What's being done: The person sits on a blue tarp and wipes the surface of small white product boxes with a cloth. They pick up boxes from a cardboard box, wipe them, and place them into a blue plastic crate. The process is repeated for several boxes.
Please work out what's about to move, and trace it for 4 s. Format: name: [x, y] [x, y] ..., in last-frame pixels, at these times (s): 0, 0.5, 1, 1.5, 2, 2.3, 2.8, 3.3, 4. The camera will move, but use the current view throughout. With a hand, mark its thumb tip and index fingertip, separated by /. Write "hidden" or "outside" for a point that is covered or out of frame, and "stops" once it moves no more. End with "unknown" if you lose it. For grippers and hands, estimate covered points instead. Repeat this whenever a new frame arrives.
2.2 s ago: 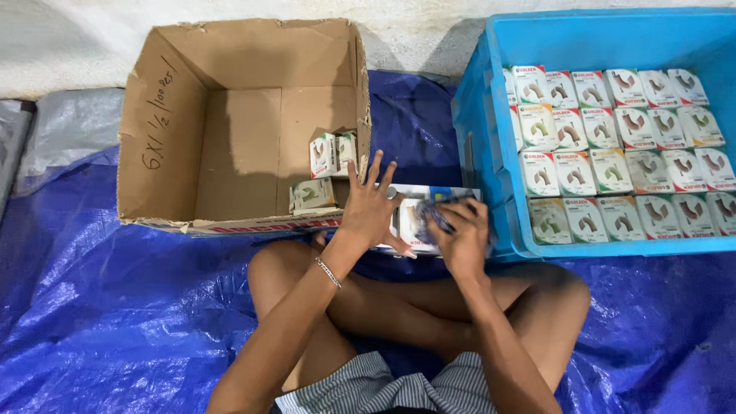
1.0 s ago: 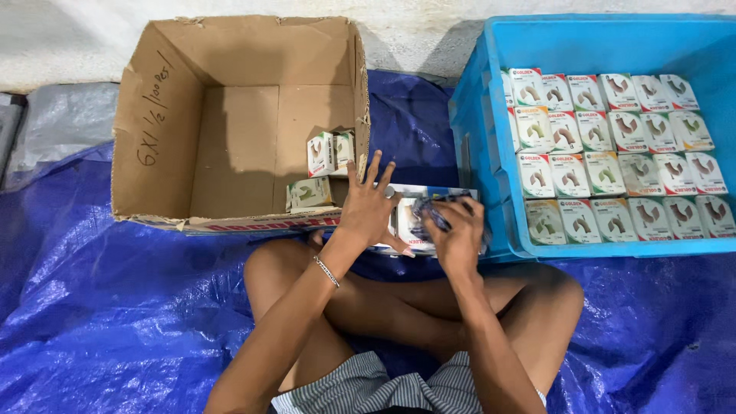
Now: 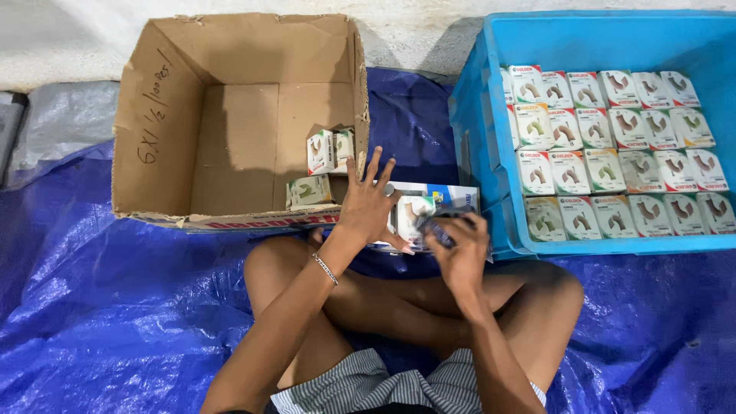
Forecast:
dark patterned cloth: [442, 228] [427, 225] [420, 218] [421, 204] [435, 205] [426, 227] [420, 211] [426, 201] [421, 208]
left hand: [408, 251]/[398, 195] [390, 223]/[400, 196] [402, 244]/[400, 196] [407, 249]/[398, 195] stops
right hand: [426, 232]/[429, 227] [405, 241]/[412, 235] [400, 231]/[405, 227] [403, 211]/[407, 208] [418, 204]/[423, 200] [410, 241]/[415, 236] [402, 221]/[405, 216] [407, 208]/[410, 202] [403, 218]/[405, 212]

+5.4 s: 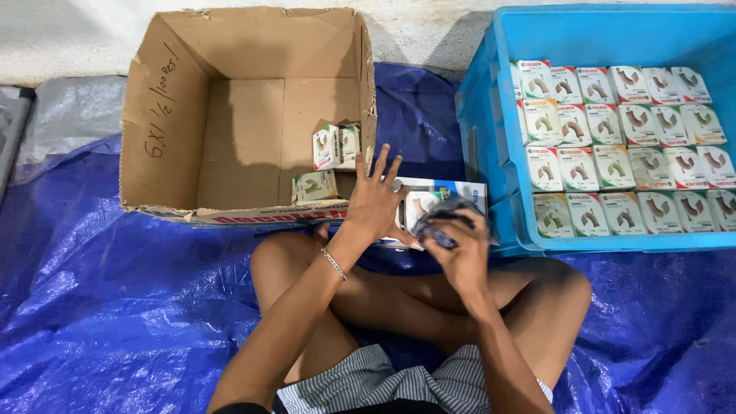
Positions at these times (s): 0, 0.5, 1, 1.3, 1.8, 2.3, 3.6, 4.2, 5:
dark patterned cloth: [443, 223] [432, 217] [459, 199] [458, 212] [455, 202] [460, 218] [470, 217] [461, 210] [463, 215]
left hand: [417, 246]/[405, 191] [412, 220]/[409, 191] [416, 248]/[426, 195] [414, 244]/[426, 195] [423, 244]/[423, 190] [419, 242]/[421, 192] [405, 257]/[434, 201] [416, 238]/[414, 194] [422, 237]/[418, 197]
right hand: [425, 240]/[429, 228] [414, 233]/[418, 227] [457, 188]/[461, 182] [445, 206]/[455, 211] [447, 193]/[454, 205] [447, 214]/[449, 219] [455, 223]/[472, 205] [444, 213]/[449, 226] [446, 218]/[451, 233]

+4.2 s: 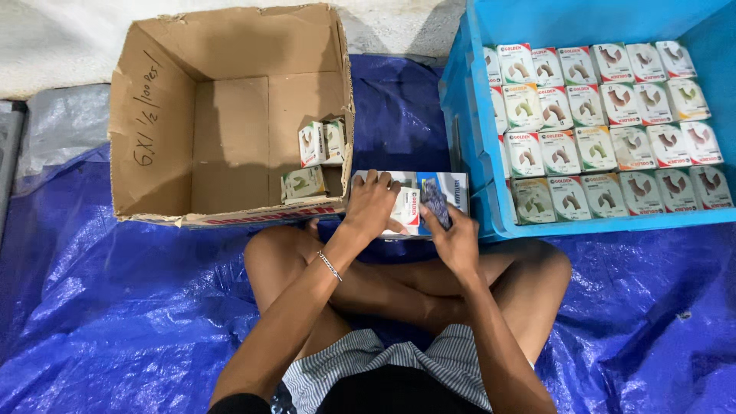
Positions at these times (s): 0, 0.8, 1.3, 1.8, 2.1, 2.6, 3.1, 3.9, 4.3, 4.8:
dark patterned cloth: [436, 204] [436, 210] [430, 191] [440, 191] [429, 205] [423, 190] [428, 205] [416, 186] stops
small white product box: [406, 208] [406, 206] [407, 203] [404, 213] [403, 209] [404, 210] [410, 191] [450, 172] [545, 143] [522, 155]
left hand: [400, 230]/[396, 187] [406, 229]/[400, 190] [405, 224]/[401, 187] [388, 245]/[408, 189] [405, 231]/[399, 184] [392, 234]/[402, 179] [434, 199]/[407, 176] [440, 204]/[464, 115] [518, 172]/[572, 81] [502, 164]/[501, 160]
right hand: [423, 206]/[429, 218] [424, 211]/[430, 225] [419, 195]/[427, 207] [428, 195]/[436, 195] [418, 204]/[428, 222] [416, 189]/[419, 192] [423, 197]/[419, 220] [463, 211]/[467, 134] [560, 178]/[555, 109] [511, 183]/[506, 138]

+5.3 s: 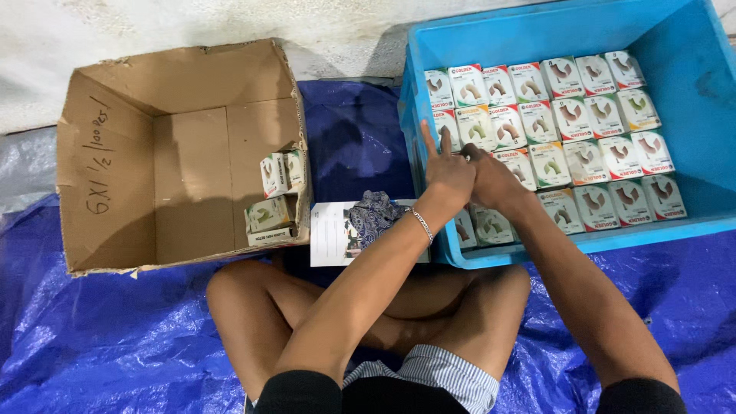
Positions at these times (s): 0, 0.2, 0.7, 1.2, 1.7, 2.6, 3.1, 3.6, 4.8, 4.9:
dark patterned cloth: [374, 215] [374, 215] [374, 215] [374, 215] [374, 215] [374, 215] [374, 215] [385, 235] [358, 228] [344, 242]
small white product box: [268, 213] [268, 213] [265, 215] [262, 217] [247, 214] [276, 209] [342, 243] [352, 242] [348, 247] [337, 251]
left hand: [453, 189]/[457, 188] [450, 171]/[449, 172] [306, 182]/[298, 178] [251, 222]/[247, 228] [243, 233]/[251, 234] [296, 237]/[278, 197] [341, 254]/[346, 197] [347, 262]/[360, 203] [335, 263]/[338, 213] [330, 244]/[335, 209]
right hand: [466, 188]/[457, 173] [463, 178]/[473, 172] [300, 183]/[310, 178] [273, 226]/[275, 213] [267, 235]/[272, 229] [280, 216]/[291, 196] [358, 253]/[366, 196] [401, 244]/[391, 214] [363, 243]/[345, 216] [338, 263]/[335, 232]

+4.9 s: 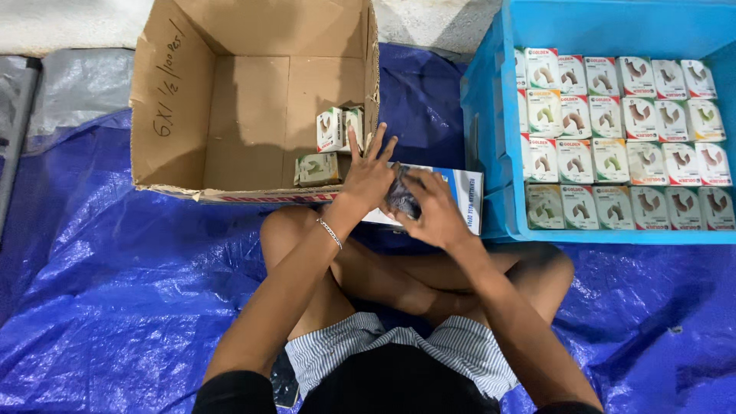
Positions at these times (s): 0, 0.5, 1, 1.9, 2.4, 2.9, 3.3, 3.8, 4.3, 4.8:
dark patterned cloth: [404, 195] [420, 177] [419, 190] [403, 213] [408, 194] [442, 180] [435, 220] [442, 192] [434, 228] [427, 213]
small white product box: [392, 205] [404, 199] [401, 196] [408, 184] [401, 188] [408, 193] [409, 193] [409, 194] stops
left hand: [385, 199]/[395, 165] [386, 215]/[399, 167] [388, 216]/[390, 166] [387, 202]/[391, 165] [393, 217]/[392, 164] [395, 222]/[394, 167] [396, 221]/[394, 167] [397, 219]/[394, 166] [400, 226]/[378, 185] [408, 211]/[395, 182]
right hand: [398, 214]/[400, 182] [418, 190]/[416, 171] [412, 198]/[414, 184] [396, 215]/[391, 201] [399, 195]/[398, 177] [437, 173]/[443, 167] [423, 213]/[431, 213] [430, 182]/[436, 185] [434, 205]/[439, 186] [422, 185]/[428, 178]

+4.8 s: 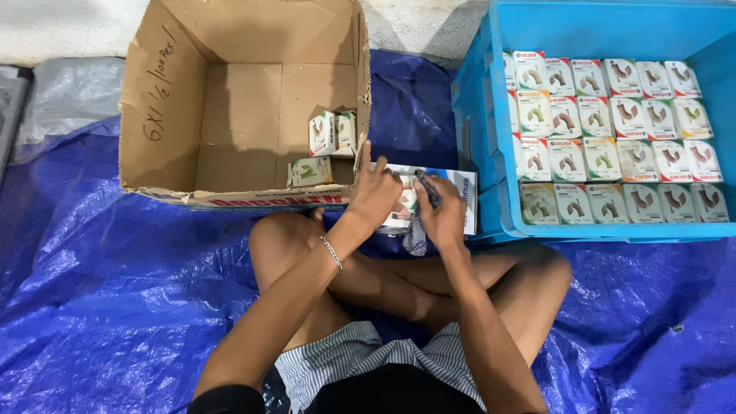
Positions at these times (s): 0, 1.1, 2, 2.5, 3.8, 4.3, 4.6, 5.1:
dark patterned cloth: [422, 213] [426, 229] [419, 234] [423, 221] [430, 206] [428, 236] [430, 214] [431, 219]
left hand: [403, 212]/[389, 183] [409, 207]/[394, 193] [394, 222]/[388, 181] [397, 222]/[392, 179] [403, 213]/[397, 175] [403, 211]/[394, 174] [402, 230]/[403, 170] [408, 221]/[400, 175]
right hand: [416, 184]/[422, 177] [424, 222]/[433, 187] [423, 217]/[423, 197] [422, 206]/[421, 185] [433, 196]/[432, 169] [436, 231]/[431, 200] [436, 199]/[435, 176] [431, 210]/[426, 185]

